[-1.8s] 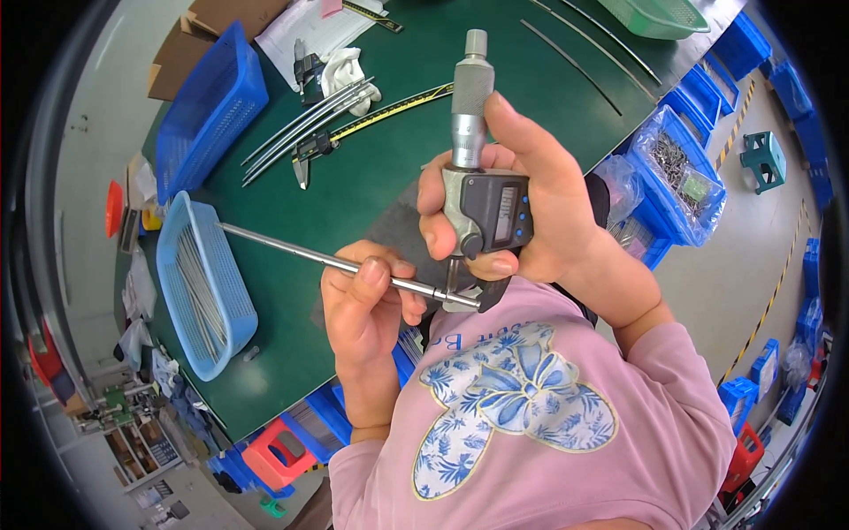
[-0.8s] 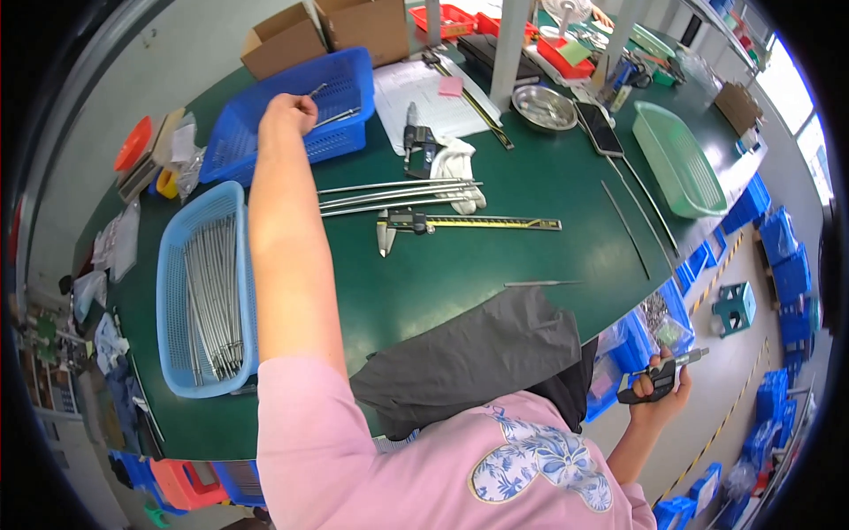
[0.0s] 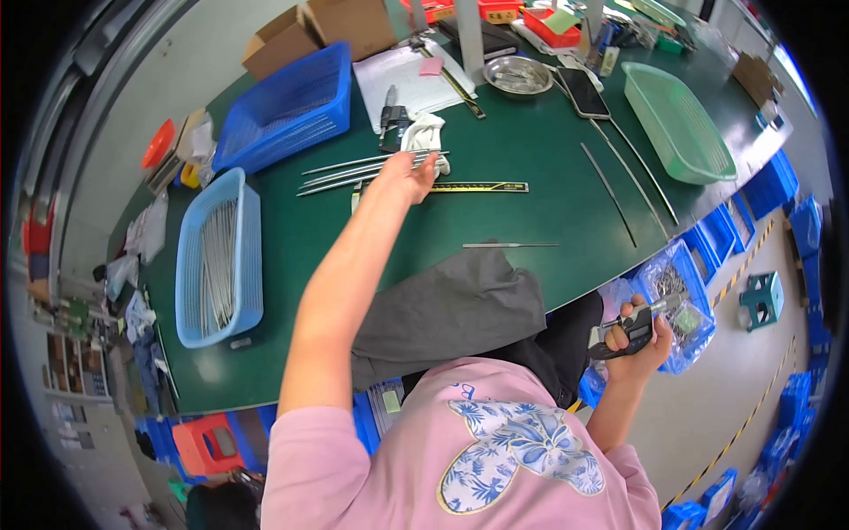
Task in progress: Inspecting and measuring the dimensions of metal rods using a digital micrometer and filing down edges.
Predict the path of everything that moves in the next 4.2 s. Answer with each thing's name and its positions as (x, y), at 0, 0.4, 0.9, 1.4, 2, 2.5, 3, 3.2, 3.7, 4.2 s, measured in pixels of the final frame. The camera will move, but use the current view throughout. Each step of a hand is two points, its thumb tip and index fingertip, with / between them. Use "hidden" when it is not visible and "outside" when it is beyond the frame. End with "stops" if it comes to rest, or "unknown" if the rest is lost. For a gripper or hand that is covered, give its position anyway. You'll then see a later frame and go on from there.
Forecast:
digital micrometer: (634, 329) (653, 325) (641, 325) (602, 280) (589, 290) (597, 297) (597, 297) (592, 291) (583, 288) (587, 295)
steel rod: hidden hidden (369, 161) (441, 265) (444, 289) (447, 282) (452, 280) (455, 285) (455, 285) (455, 292)
left hand: (411, 154)/(425, 157) (424, 149)/(433, 142) (414, 135)/(420, 141) (502, 310)/(509, 303) (503, 340)/(508, 321) (505, 342)/(510, 327) (506, 342)/(507, 324) (502, 347)/(504, 329) (495, 339)/(494, 322) (495, 351)/(498, 333)
right hand: (661, 317)/(637, 293) (677, 317)/(659, 294) (671, 312)/(642, 292) (654, 240)/(585, 253) (619, 245)/(569, 268) (644, 246)/(565, 286) (646, 246)/(562, 288) (635, 246)/(555, 290) (624, 239)/(540, 287) (626, 249)/(548, 291)

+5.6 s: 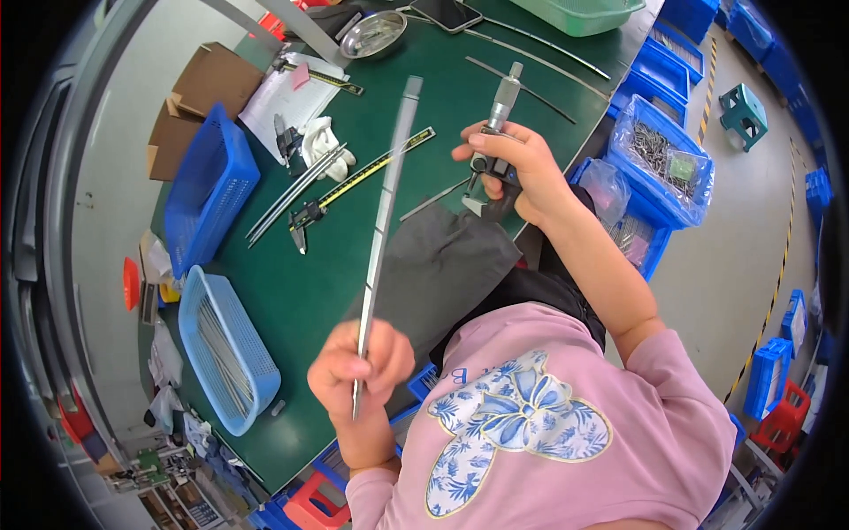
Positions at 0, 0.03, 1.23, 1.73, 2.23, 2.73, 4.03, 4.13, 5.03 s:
digital micrometer: (492, 146) (491, 147) (494, 232) (501, 226) (534, 204) (514, 159) (484, 231) (480, 228) (468, 238)
steel rod: (379, 241) (394, 252) (340, 301) (356, 312) (355, 250) (325, 250) (356, 309) (357, 306) (362, 312)
left hand: (348, 357)/(361, 364) (354, 369)/(364, 376) (349, 298)/(376, 283) (373, 313)/(408, 311) (432, 258)/(454, 263) (402, 243)/(434, 243) (393, 309)/(423, 308) (389, 308)/(418, 307) (375, 311)/(405, 314)
right hand: (485, 129)/(464, 141) (484, 130)/(464, 137) (502, 193)/(465, 226) (519, 138)/(458, 233) (540, 127)/(502, 176) (473, 85)/(466, 131) (508, 135)/(443, 245) (496, 143)/(440, 247) (486, 147)/(427, 255)

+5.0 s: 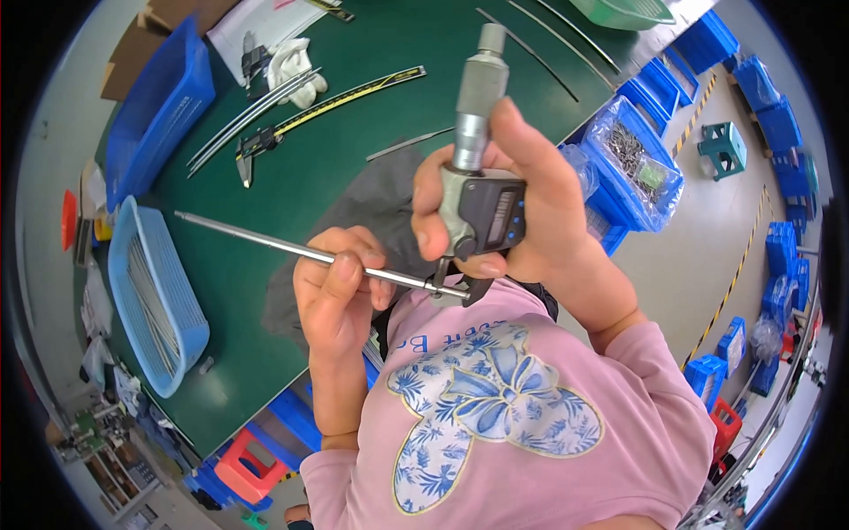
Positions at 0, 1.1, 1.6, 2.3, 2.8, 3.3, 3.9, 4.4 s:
digital micrometer: (475, 185) (461, 194) (477, 197) (473, 199) (551, 183) (649, 289) (632, 250) (589, 198)
steel rod: (322, 257) (318, 266) (325, 264) (329, 263) (168, 119) (181, 87) hidden hidden
left hand: (340, 257)/(373, 265) (325, 267)/(353, 273) (331, 268)/(361, 273) (336, 265)/(363, 275) (201, 92)/(220, 95) (190, 79)/(184, 82) (232, 70)/(232, 75) (246, 113)/(244, 122)
right hand: (517, 91)/(420, 196) (493, 104)/(406, 210) (509, 113)/(422, 202) (500, 120)/(424, 215) (592, 127)/(530, 153) (687, 271)/(655, 248) (665, 236)/(630, 218) (610, 185)/(574, 170)

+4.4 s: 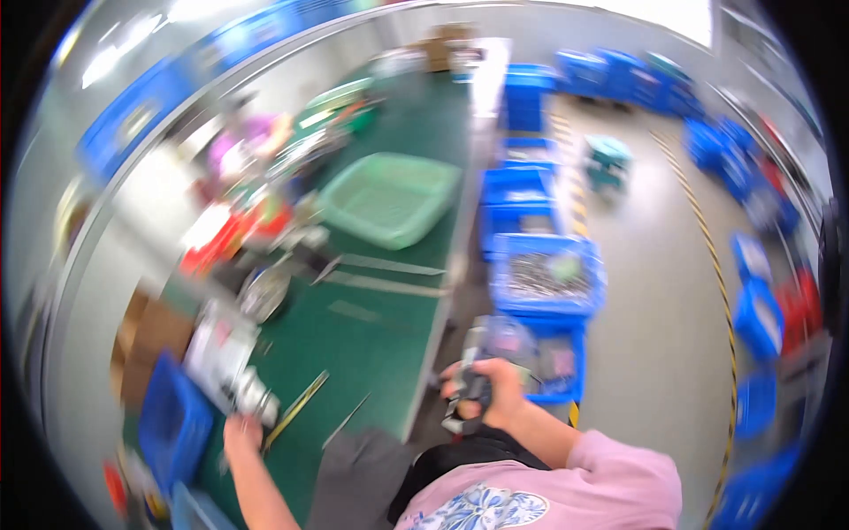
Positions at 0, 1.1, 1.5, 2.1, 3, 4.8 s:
digital micrometer: (470, 384) (356, 408) (359, 422) (360, 417) (355, 421) (356, 433)
steel rod: hidden (282, 465) (300, 464) (307, 455) (311, 458) (312, 471)
left hand: (247, 418)/(249, 424) (297, 463)/(301, 456) (310, 466)/(317, 460) (319, 457)/(327, 452) (316, 457)/(323, 454) (315, 470)/(324, 468)
right hand: (477, 364)/(448, 375) (353, 357)/(332, 415) (357, 368)/(336, 429) (360, 369)/(339, 424) (349, 376)/(333, 432) (351, 389)/(336, 443)

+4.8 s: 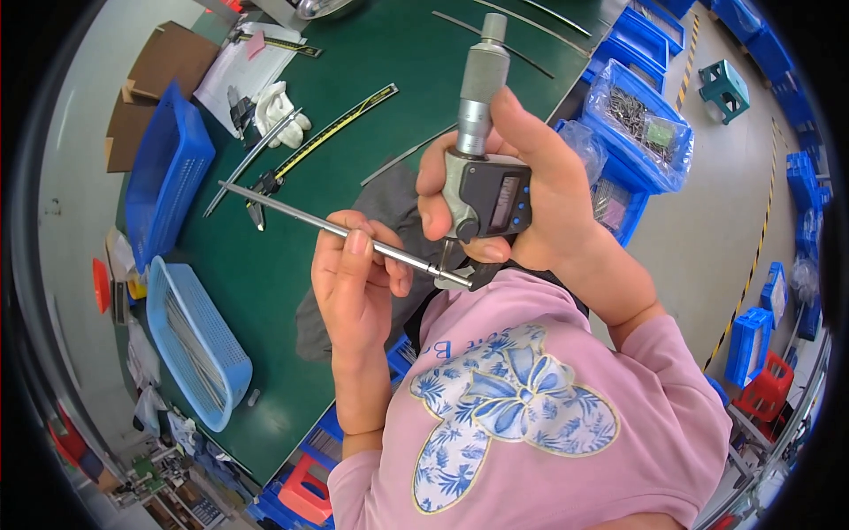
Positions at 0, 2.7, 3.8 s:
digital micrometer: (478, 172) (479, 186) (468, 113)
steel rod: (345, 233) (351, 246) (344, 285)
left hand: (352, 231)/(366, 230) (356, 246)/(372, 239) (297, 368)/(311, 380)
right hand: (501, 90)/(427, 184) (505, 99)/(429, 200) (438, 112)/(433, 103)

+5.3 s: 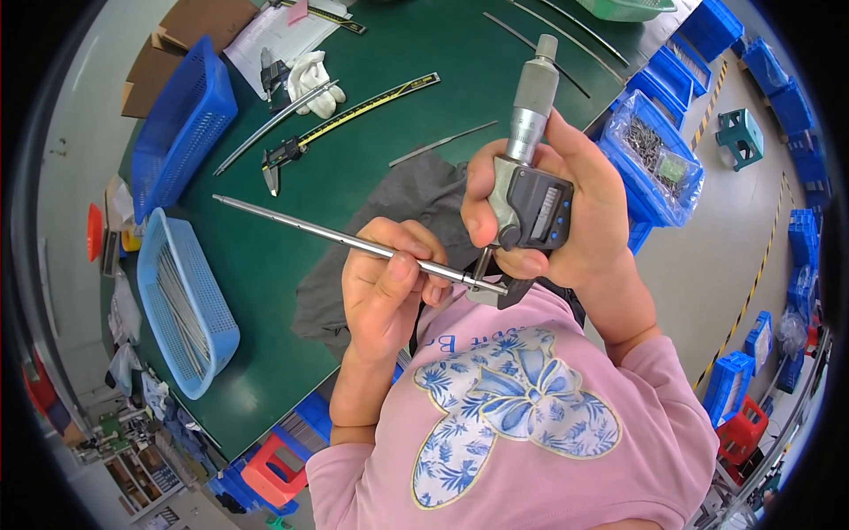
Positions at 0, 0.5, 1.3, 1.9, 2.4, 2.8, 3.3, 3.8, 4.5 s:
digital micrometer: (525, 183) (522, 188) (504, 191) (514, 200) (512, 196) (511, 205) (510, 187) (629, 225) (650, 222)
steel rod: (359, 244) (359, 241) (362, 244) (365, 252) (367, 251) (367, 259) (349, 245) (169, 115) hidden
left hand: (401, 261)/(420, 252) (404, 261)/(420, 254) (385, 261)/(397, 254) (394, 272)/(406, 262) (389, 271)/(402, 262) (389, 281)/(403, 270) (380, 260)/(392, 251) (177, 88)/(174, 94) (216, 70)/(228, 70)
right hand: (553, 105)/(480, 172) (556, 104)/(473, 188) (539, 110)/(448, 202) (547, 117)/(464, 206) (551, 115)/(455, 205) (550, 121)/(456, 207) (551, 112)/(465, 185) (661, 193)/(619, 185) (681, 199)/(646, 177)

